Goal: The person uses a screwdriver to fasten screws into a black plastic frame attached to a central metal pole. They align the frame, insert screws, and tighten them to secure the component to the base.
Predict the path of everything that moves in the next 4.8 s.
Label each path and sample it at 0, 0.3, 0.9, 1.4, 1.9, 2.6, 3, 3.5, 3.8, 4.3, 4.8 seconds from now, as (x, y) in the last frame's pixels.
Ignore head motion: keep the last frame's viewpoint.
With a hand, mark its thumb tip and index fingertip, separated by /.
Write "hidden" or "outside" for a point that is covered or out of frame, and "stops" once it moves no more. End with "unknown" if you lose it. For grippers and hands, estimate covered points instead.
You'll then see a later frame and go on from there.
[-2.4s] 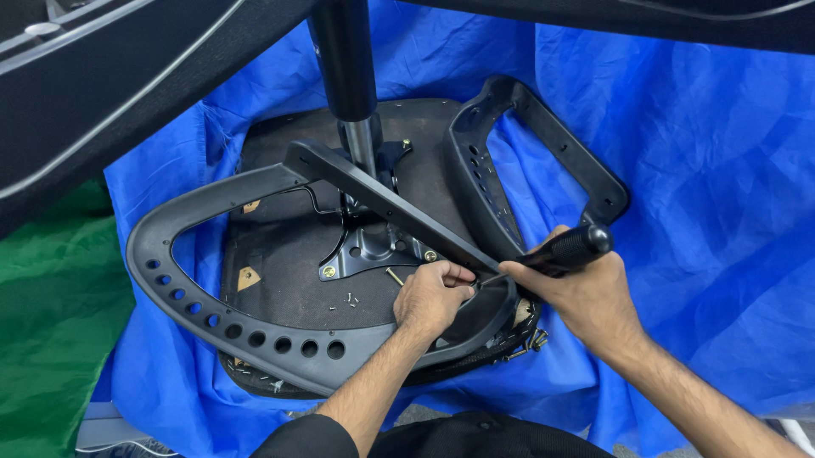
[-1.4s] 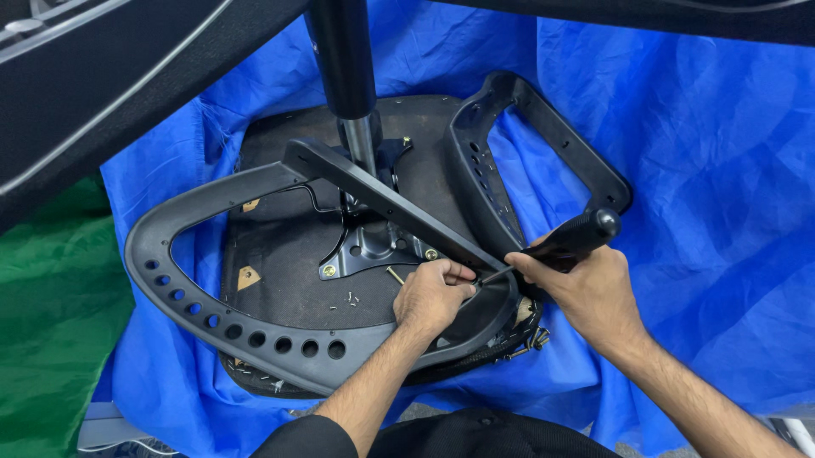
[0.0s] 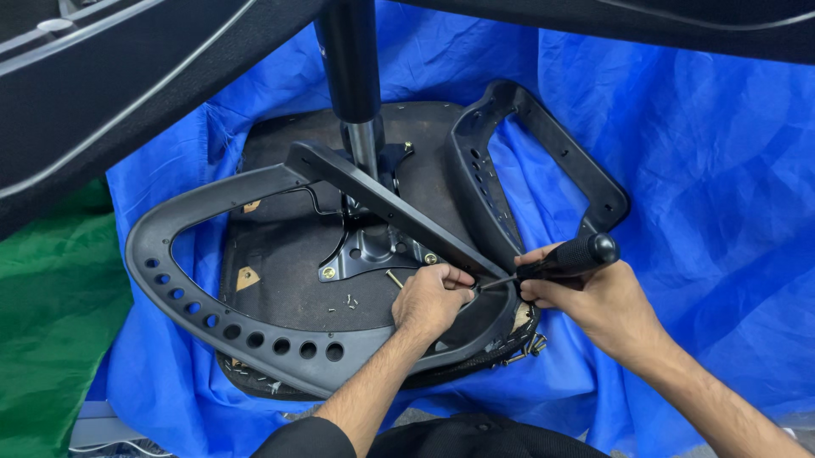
black-handled screwdriver: (560, 262) (565, 268) (566, 268) (496, 235) (490, 270) (491, 280) (481, 270) (414, 266) (399, 272) (360, 286) (340, 302)
small silver screw: hidden hidden hidden hidden hidden hidden (356, 271) (376, 281) (371, 289) (341, 302) (324, 321)
left hand: (471, 297)/(468, 287) (471, 296)/(467, 286) (447, 286)/(445, 276) (354, 311)/(346, 300) (350, 300)/(347, 307) (350, 297)/(341, 300) (355, 267)/(356, 275) (369, 284)/(372, 275) (362, 289)/(364, 286) (304, 329)/(306, 319) (320, 328)/(322, 329)
right hand: (530, 284)/(522, 263) (519, 282)/(537, 277) (521, 286)/(517, 275) (472, 266)/(471, 245) (458, 289)/(475, 289) (457, 302)/(470, 298) (451, 278)/(452, 249) (381, 286)/(383, 285) (376, 289)/(382, 292) (349, 314)/(359, 313) (338, 329)/(344, 319)

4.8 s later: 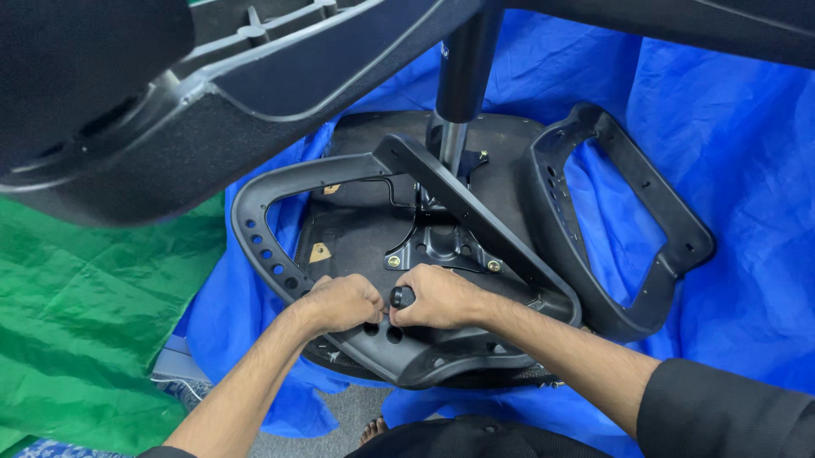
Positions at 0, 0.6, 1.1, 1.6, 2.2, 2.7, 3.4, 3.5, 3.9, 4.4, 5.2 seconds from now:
black-handled screwdriver: (404, 298) (405, 291) (405, 292) (471, 229) (463, 242) (441, 250) (441, 239) (443, 239) (430, 257) (436, 261) (427, 254)
black plastic armrest frame: (458, 204) (457, 205) (458, 203) (444, 192) (450, 196) (450, 199) (444, 191) (444, 190) (454, 201) stops
right hand: (398, 322)/(404, 314) (396, 322)/(405, 312) (396, 322)/(405, 307) (443, 233)/(449, 215) (438, 276)/(438, 256) (421, 287)/(423, 264) (416, 273)/(422, 257) (418, 274)/(424, 257) (408, 301)/(406, 272) (418, 306)/(408, 283) (401, 301)/(413, 277)

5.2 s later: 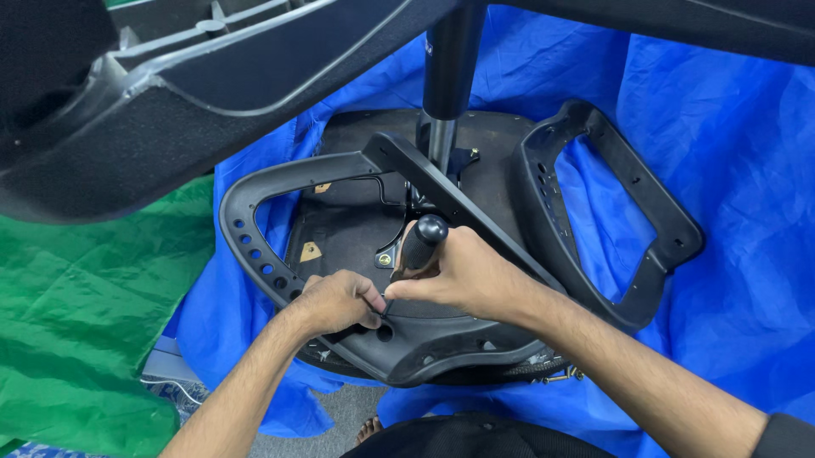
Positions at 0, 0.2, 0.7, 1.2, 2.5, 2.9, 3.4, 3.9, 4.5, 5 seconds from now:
black-handled screwdriver: (418, 249) (421, 254) (427, 255) (423, 276) (431, 283) (430, 288) (433, 289) (444, 284) (432, 291) (422, 282)
right hand: (392, 297)/(404, 272) (414, 292)/(394, 273) (398, 299)/(391, 271) (397, 316)/(423, 289) (401, 315)/(424, 295) (407, 324)/(402, 296) (408, 323)/(394, 302) (418, 321)/(410, 299) (409, 327)/(413, 298) (395, 319)/(407, 294)

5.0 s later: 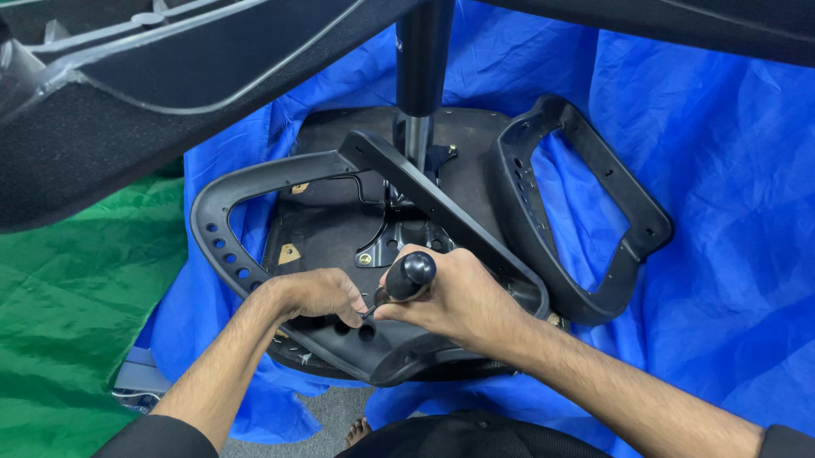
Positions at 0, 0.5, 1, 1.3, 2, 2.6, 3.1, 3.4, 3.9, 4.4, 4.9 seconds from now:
black-handled screwdriver: (404, 280) (415, 285) (406, 283) (413, 280) (650, 217) (747, 162) (563, 239) (568, 232) (560, 302) (506, 298) (489, 305)
black plastic armrest frame: (424, 196) (423, 196) (424, 196) (425, 198) (443, 169) (472, 173) (465, 176) stops
small silver screw: (363, 316) (362, 316) (361, 315) (362, 314) (496, 303) (496, 303) (496, 303) (496, 303) (496, 303) hidden hidden
small silver screw: hidden hidden hidden hidden hidden hidden hidden (394, 290) (443, 279) (456, 283) (437, 291)
left hand: (357, 327)/(362, 320) (357, 328)/(363, 316) (356, 327)/(361, 319) (359, 327)/(362, 320) (387, 353)/(388, 325) (511, 336)/(488, 321) (465, 302)/(456, 282) (396, 298)/(391, 288) (440, 280)/(441, 288) (452, 282)/(453, 299) (427, 290)/(432, 299)
right hand: (377, 318)/(389, 293) (385, 321)/(379, 299) (370, 316)/(400, 299) (369, 313)/(404, 298) (604, 218)/(597, 217) (680, 173)/(683, 167) (548, 261)/(556, 255) (542, 243)/(552, 197) (503, 284)/(511, 289) (462, 287)/(468, 289) (442, 292)/(455, 304)

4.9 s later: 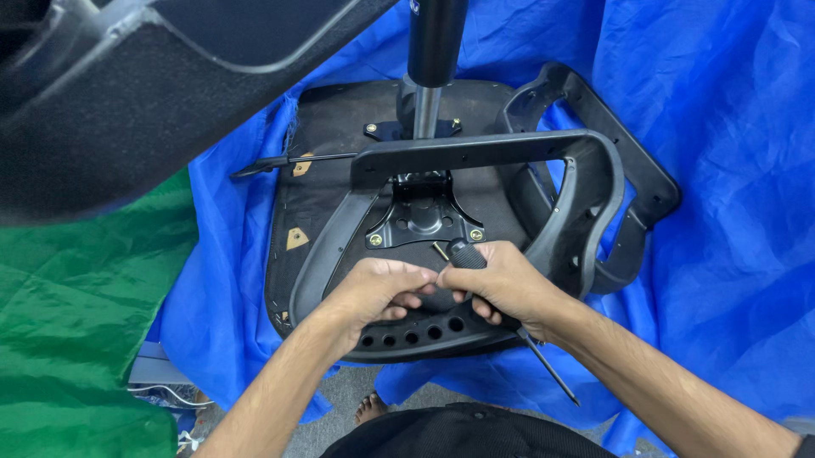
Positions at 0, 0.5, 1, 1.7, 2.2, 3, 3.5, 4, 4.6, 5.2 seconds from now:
black-handled screwdriver: (490, 290) (424, 294) (420, 299) (417, 302) (443, 300) (414, 296) (468, 290) (448, 213) (458, 215) (444, 237)
small silver screw: (437, 279) (411, 324) (409, 325) (409, 325) (408, 324) (404, 324) (413, 325) stops
left hand: (426, 279)/(431, 287) (406, 332)/(404, 335) (401, 332)/(404, 335) (405, 329)/(392, 337) (403, 328)/(400, 333) (400, 329)/(398, 336) (406, 329)/(405, 337) (407, 328)/(407, 327) (404, 326)/(404, 328) (405, 327)/(404, 333)
right hand: (442, 280)/(456, 291) (418, 325)/(435, 320) (420, 329)/(432, 327) (418, 327)/(421, 318) (415, 318)/(425, 315) (412, 324)/(422, 321) (420, 287)/(424, 280) (428, 224)/(436, 192) (445, 253)/(438, 223) (430, 283)/(426, 251)

